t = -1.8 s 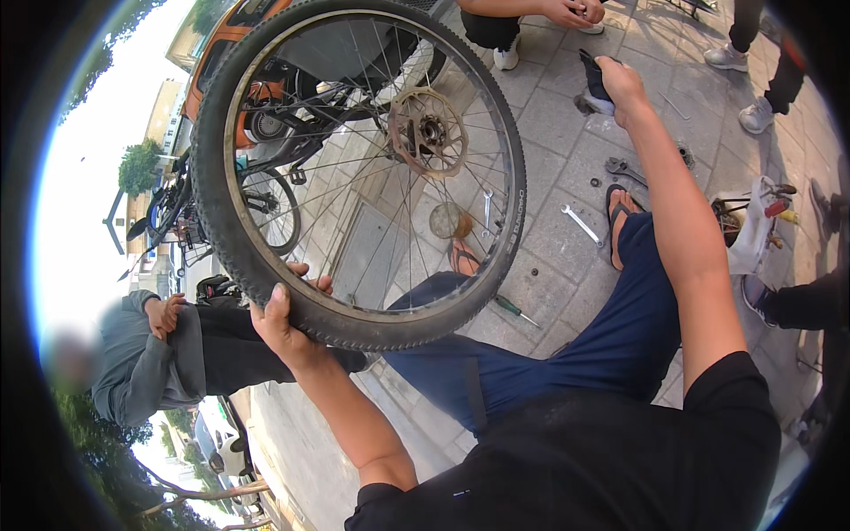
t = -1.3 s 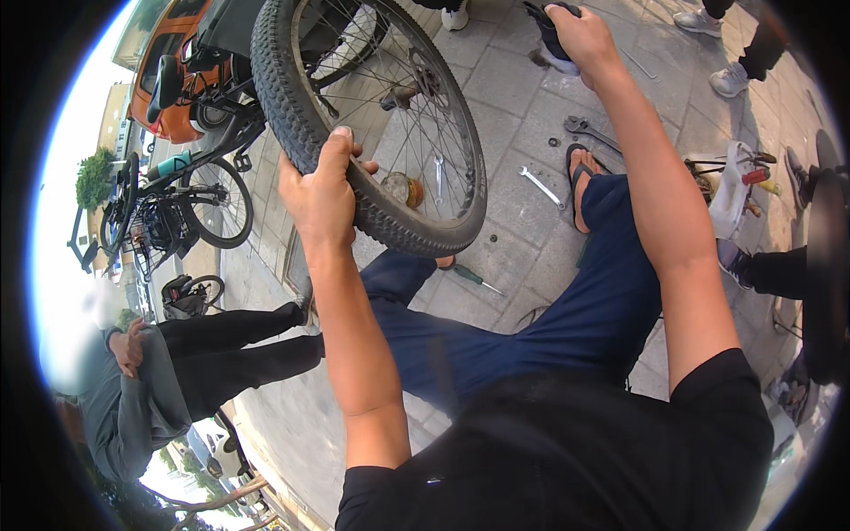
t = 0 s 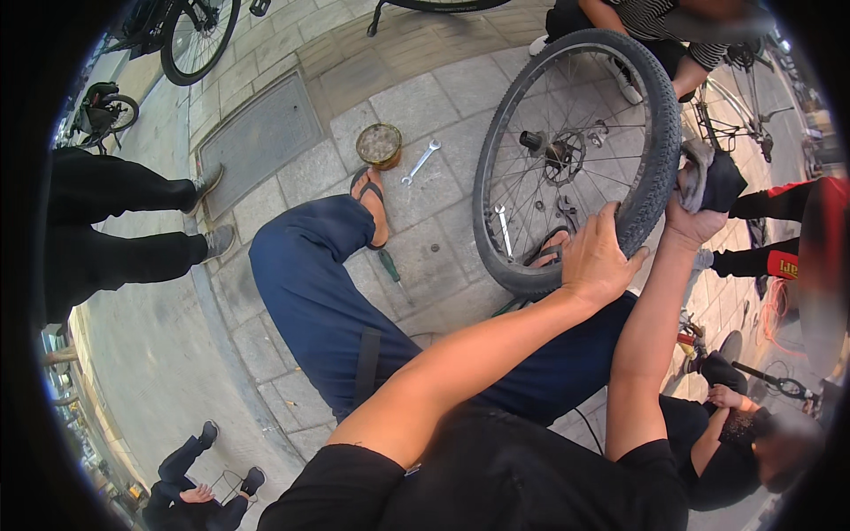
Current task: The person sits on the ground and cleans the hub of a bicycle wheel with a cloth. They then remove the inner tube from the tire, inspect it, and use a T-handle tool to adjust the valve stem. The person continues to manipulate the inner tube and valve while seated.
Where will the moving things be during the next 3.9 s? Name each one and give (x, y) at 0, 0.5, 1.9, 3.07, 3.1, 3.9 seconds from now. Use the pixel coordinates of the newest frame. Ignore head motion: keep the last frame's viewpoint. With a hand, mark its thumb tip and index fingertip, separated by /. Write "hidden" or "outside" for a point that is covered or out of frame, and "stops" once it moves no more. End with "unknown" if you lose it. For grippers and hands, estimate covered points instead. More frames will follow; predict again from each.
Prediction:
bicycle wheel with disc rotor: (571, 159) (579, 157) (490, 74) (445, 107) stops
black and grey cloth: (712, 179) (717, 192) (645, 142) (619, 137) (616, 140) (617, 151)
left hand: (641, 254)/(609, 203) (657, 265)/(636, 215) (460, 32)/(426, 18) (368, 134)/(373, 143) (369, 140)/(372, 151) (412, 207)/(402, 202)
right hand: (732, 188)/(721, 159) (732, 194)/(716, 166) (672, 137)/(653, 120) (644, 122)/(623, 113) (640, 123)/(618, 115) (648, 116)/(632, 108)

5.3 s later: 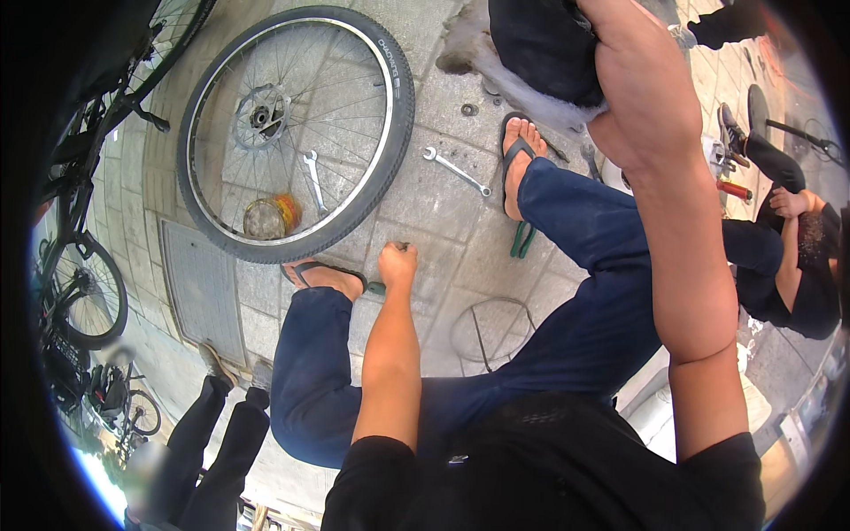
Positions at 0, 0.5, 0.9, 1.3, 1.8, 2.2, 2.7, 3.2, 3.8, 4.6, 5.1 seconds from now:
black and grey cloth: (534, 56) (498, 34) (409, 56) (276, 173) (216, 261) (245, 280) (313, 246) (357, 242) (298, 272) (310, 286) (307, 285)
small metal hub cone nut: (402, 247) (423, 221) (309, 380) (197, 351) (217, 330) hidden hidden hidden hidden hidden hidden
left hand: (412, 248)/(402, 247) (416, 215)/(416, 208) (287, 321)/(286, 270) (214, 309)/(213, 255) (219, 284)/(219, 246) (264, 283)/(264, 252) (272, 293)/(261, 258) (312, 291)/(298, 280) (279, 272)/(293, 250) (301, 280)/(302, 250) (291, 273)/(307, 267)
right hand: outside outside outside (252, 103)/(244, 77) (277, 297)/(207, 265) (297, 302)/(259, 290) (304, 241)/(304, 224) (321, 214)/(328, 211) (316, 286)/(300, 273) (326, 299)/(319, 287) (343, 302)/(333, 303)

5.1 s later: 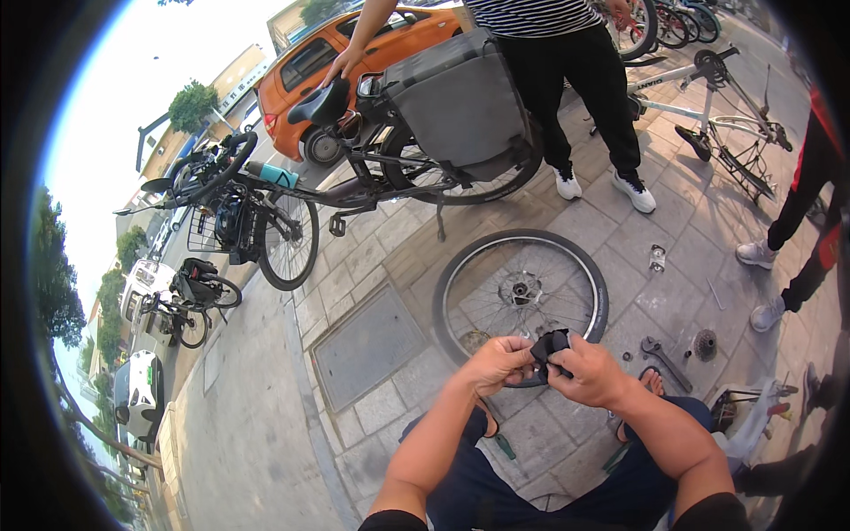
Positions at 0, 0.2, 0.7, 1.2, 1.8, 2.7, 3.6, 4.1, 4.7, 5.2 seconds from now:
black and grey cloth: (550, 350) (548, 354) (562, 354) (577, 351) (579, 348) (584, 333) (599, 314) (591, 376) (589, 394) (596, 376)
left hand: (534, 349)/(538, 356) (535, 358)/(539, 362) (542, 357)/(548, 351) (562, 352)/(567, 339) (562, 350)/(565, 338) (560, 329)/(563, 317) (549, 316)/(566, 326) (575, 388)/(579, 387) (569, 420)/(569, 430) (546, 409)/(552, 414)
right hand: (554, 370)/(556, 362) (555, 376)/(556, 368) (558, 371)/(565, 360) (577, 353)/(584, 347) (581, 343)/(586, 341) (597, 313)/(597, 312) (614, 293)/(600, 294) (596, 360)/(592, 356) (600, 369)/(598, 370) (611, 364)/(614, 347)

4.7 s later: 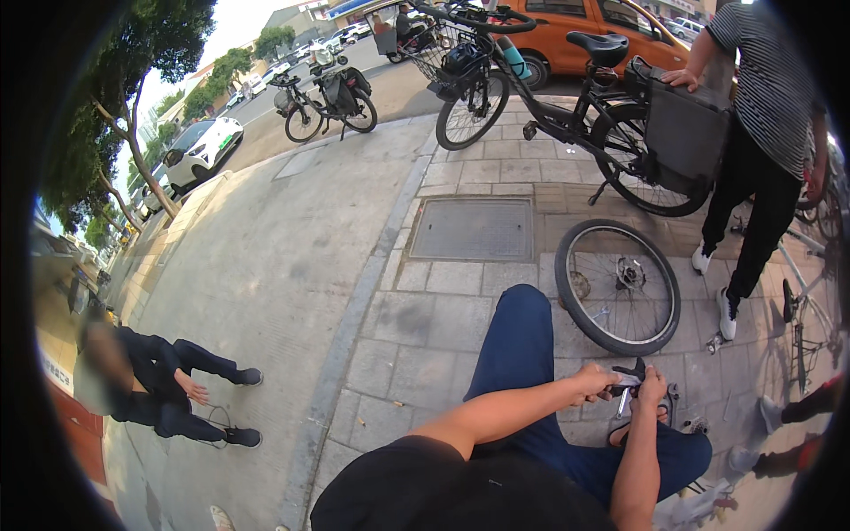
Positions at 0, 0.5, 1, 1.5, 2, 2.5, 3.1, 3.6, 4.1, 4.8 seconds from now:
black and grey cloth: (630, 378) (645, 367) (616, 368) (617, 370) (631, 356) (641, 358) (639, 355) (635, 355) stops
small metal hub cone nut: hidden (606, 368) hidden hidden hidden (604, 358) (619, 358) (619, 352) (620, 355) (625, 362)
left hand: (621, 375)/(613, 383) (614, 352)/(611, 363) (612, 362)/(611, 371) (608, 359)/(604, 369) (603, 344)/(604, 352) (607, 366)/(621, 350) (618, 359)/(627, 347) (609, 348)/(624, 348) (610, 345)/(622, 354) (617, 357)/(627, 358)
right hand: (651, 363)/(648, 365) (663, 363)/(668, 358) (623, 363)/(628, 352) (636, 361)/(637, 353) (649, 360)/(649, 346) (660, 360)/(657, 350) (658, 356)/(655, 346) (654, 355)/(650, 346) stops

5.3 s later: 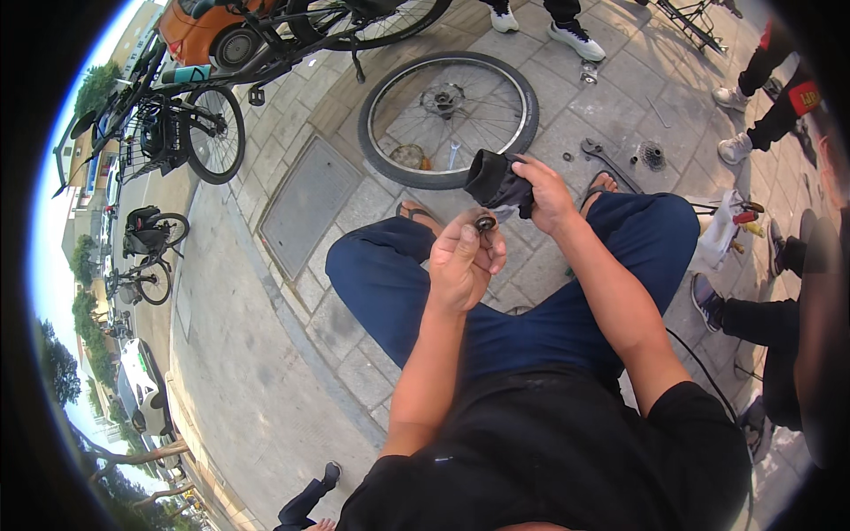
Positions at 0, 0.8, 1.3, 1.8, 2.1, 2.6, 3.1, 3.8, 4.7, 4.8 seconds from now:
black and grey cloth: (499, 183) (490, 182) (492, 136) (493, 103) (482, 99) (485, 101) (499, 119) (497, 129) (489, 105) (487, 103)
small metal hub cone nut: (485, 224) (465, 199) (464, 146) (478, 111) hidden hidden hidden (458, 95) stops
left hand: (464, 229)/(486, 214) (446, 205)/(466, 199) (446, 146)/(465, 146) (464, 105)/(476, 119) (462, 104)/(475, 117) (465, 107)/(476, 113) (464, 103)/(471, 103) (446, 97)/(452, 90) (461, 105)/(465, 96) (463, 106)/(467, 97)
right hand: (515, 164)/(505, 157) (508, 169)/(494, 153) (491, 137)/(492, 129) (497, 119)/(489, 98) (494, 125)/(479, 98) (486, 114)/(478, 92) (487, 96)/(489, 104) (488, 104)/(487, 112) (484, 99)/(479, 90) (481, 99)/(476, 87)

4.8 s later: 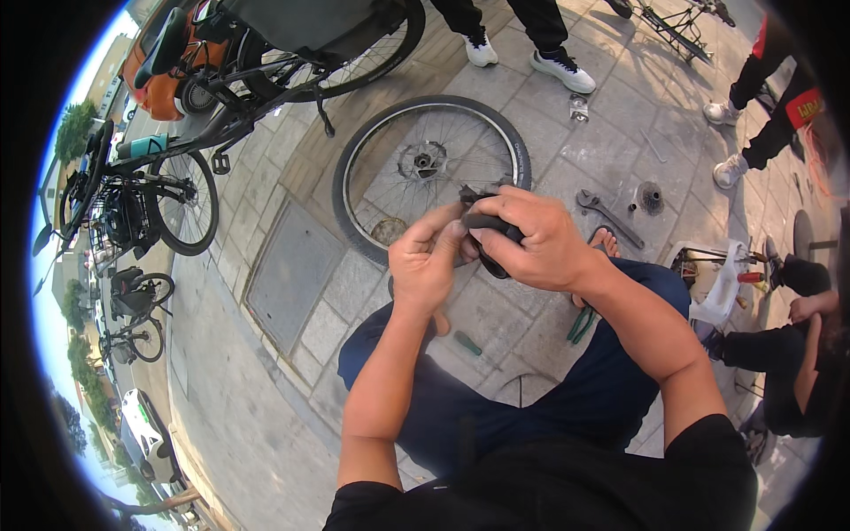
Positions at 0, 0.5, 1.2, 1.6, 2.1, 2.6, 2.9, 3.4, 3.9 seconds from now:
black and grey cloth: (491, 235) (494, 237) (493, 236) (493, 235) (493, 236) (491, 237) (490, 237) (494, 235) (544, 178)
small metal hub cone nut: (454, 217) (454, 217) (454, 211) (458, 210) (458, 211) (449, 208) (451, 208) (460, 207) (479, 220)
left hand: (458, 226)/(462, 208) (437, 223)/(450, 203) (438, 215)/(457, 200) (448, 218)/(461, 201) (446, 217)/(463, 202) (433, 208)/(456, 202) (434, 207)/(458, 200) (442, 211)/(461, 200) (473, 221)/(472, 216)
right hand: (484, 230)/(476, 211) (489, 222)/(484, 206) (485, 217)/(478, 204) (485, 214)/(478, 203) (484, 213)/(477, 201) (483, 216)/(477, 206) (484, 217)/(478, 207) (487, 211)/(482, 200) (546, 148)/(541, 140)

